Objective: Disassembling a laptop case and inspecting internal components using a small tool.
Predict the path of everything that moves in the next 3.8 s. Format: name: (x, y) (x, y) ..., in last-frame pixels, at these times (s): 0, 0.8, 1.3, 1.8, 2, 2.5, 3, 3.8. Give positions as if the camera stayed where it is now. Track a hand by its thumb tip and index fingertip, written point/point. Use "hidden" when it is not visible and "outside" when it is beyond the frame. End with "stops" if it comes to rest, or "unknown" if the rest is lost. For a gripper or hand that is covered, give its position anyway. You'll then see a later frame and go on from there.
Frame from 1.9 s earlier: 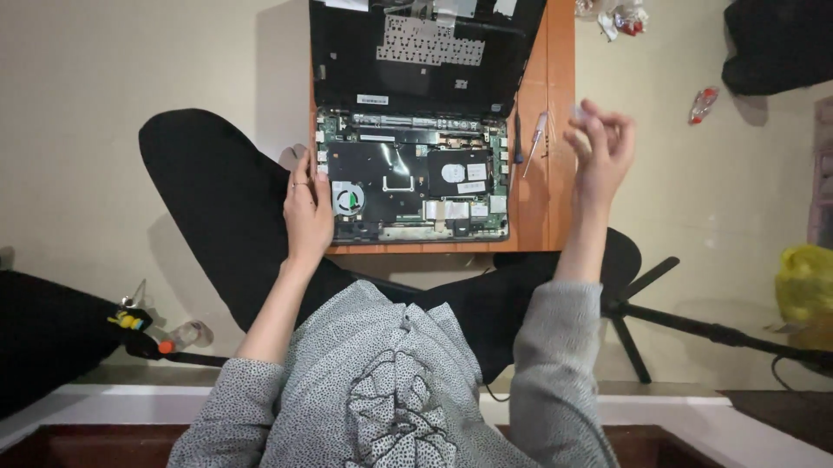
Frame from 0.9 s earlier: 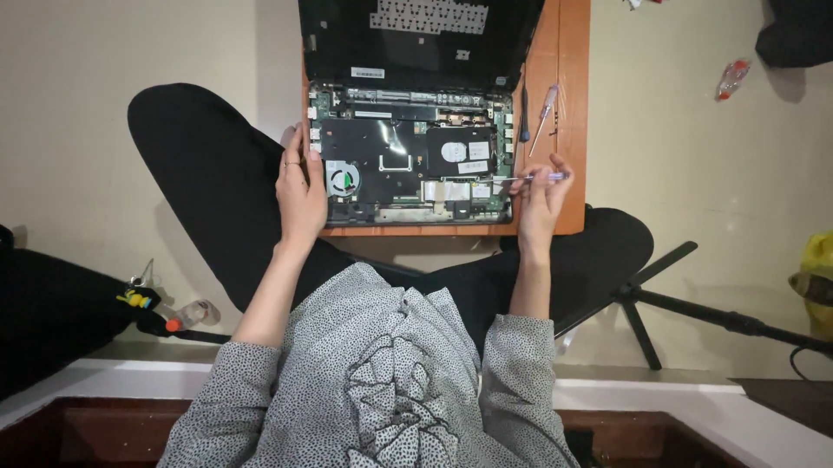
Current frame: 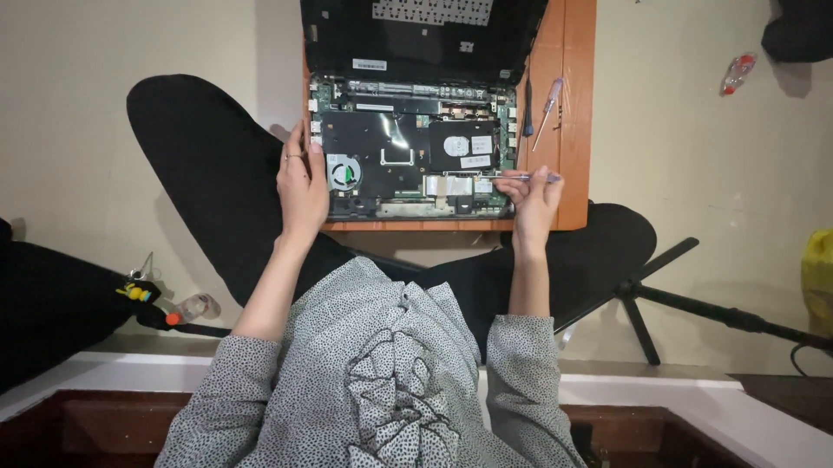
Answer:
purple-handled screwdriver: (527, 178) (528, 180) (552, 187) (510, 172) (565, 135) (605, 153) (601, 177) (595, 198)
right hand: (550, 170)/(544, 171) (548, 172)/(537, 175) (531, 166)/(539, 161) (484, 173)/(485, 163) (545, 122)/(550, 116) (616, 118)/(619, 118) (591, 170)/(587, 168) (582, 186)/(584, 186)

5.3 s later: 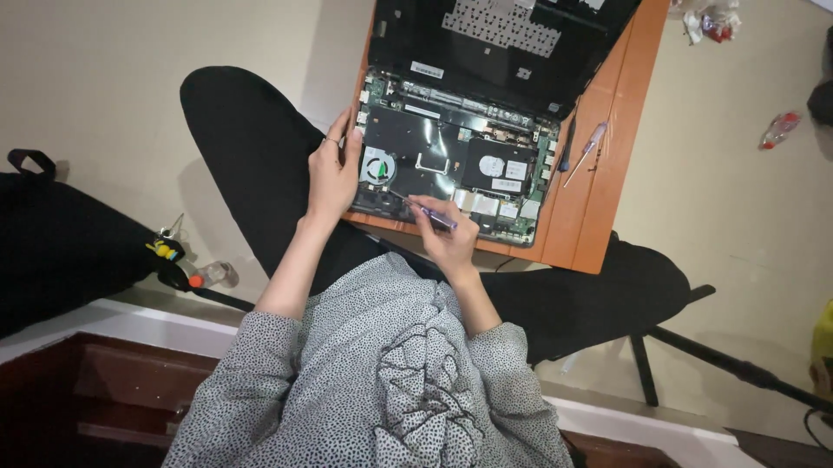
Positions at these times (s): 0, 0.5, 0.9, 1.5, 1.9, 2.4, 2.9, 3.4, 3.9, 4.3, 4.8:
purple-handled screwdriver: (427, 212) (423, 219) (412, 225) (423, 212) (426, 195) (425, 194) (425, 198) (432, 202) (427, 202) stops
right hand: (413, 207)/(419, 202) (407, 211)/(413, 211) (404, 212)/(411, 221) (410, 206)/(419, 202) (417, 190)/(420, 185) (413, 190)/(425, 186) (412, 192)/(423, 192) (421, 194)/(433, 196) (415, 196)/(426, 197) stops

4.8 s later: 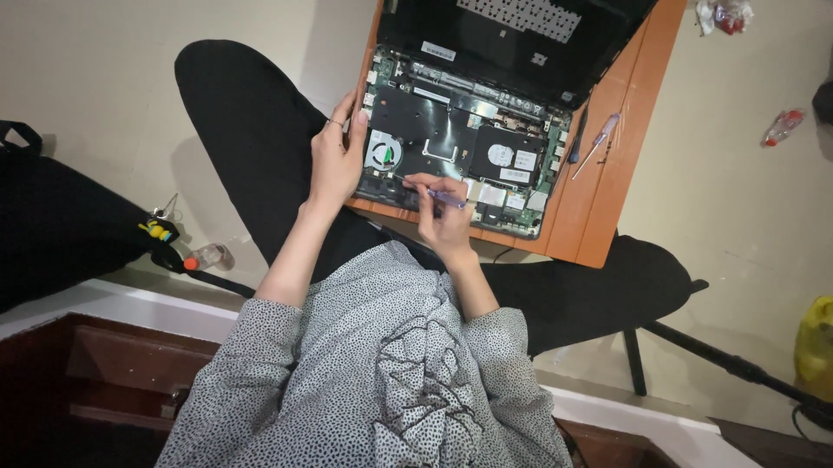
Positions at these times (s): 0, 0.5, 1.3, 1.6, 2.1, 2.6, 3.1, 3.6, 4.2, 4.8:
right hand: (421, 183)/(432, 186) (418, 185)/(430, 187) (416, 185)/(425, 191) (414, 187)/(423, 195) (432, 184)/(442, 191) (421, 187)/(431, 194) (416, 189)/(423, 197) (414, 187)/(423, 193) (411, 188)/(418, 196) (421, 187)/(429, 197)

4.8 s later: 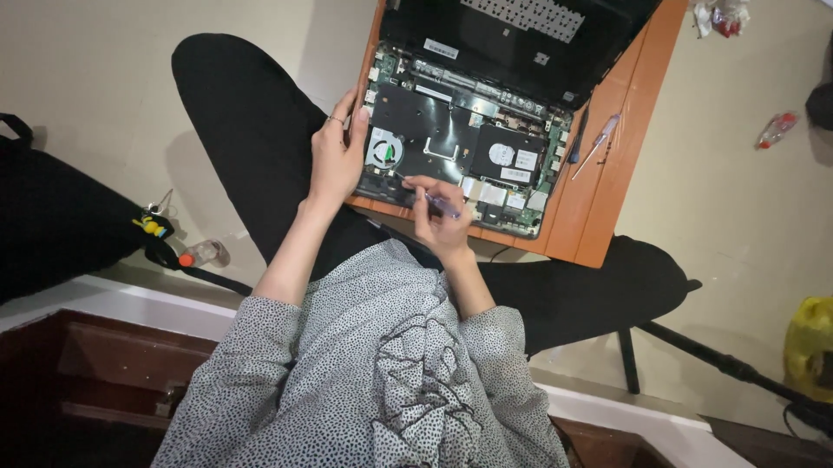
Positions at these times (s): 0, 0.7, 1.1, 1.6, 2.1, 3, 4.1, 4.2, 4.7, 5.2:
purple-handled screwdriver: (429, 198) (427, 199) (430, 198) (431, 197) (429, 197) (413, 194) (411, 187) (411, 187) (411, 191) (409, 178)
right hand: (420, 185)/(428, 195) (417, 185)/(423, 195) (417, 185)/(426, 193) (419, 183)/(425, 191) (419, 185)/(427, 194) (408, 179)/(392, 159) (393, 185)/(394, 177) (394, 184)/(395, 179) (396, 184)/(396, 183) (395, 176)/(395, 172)

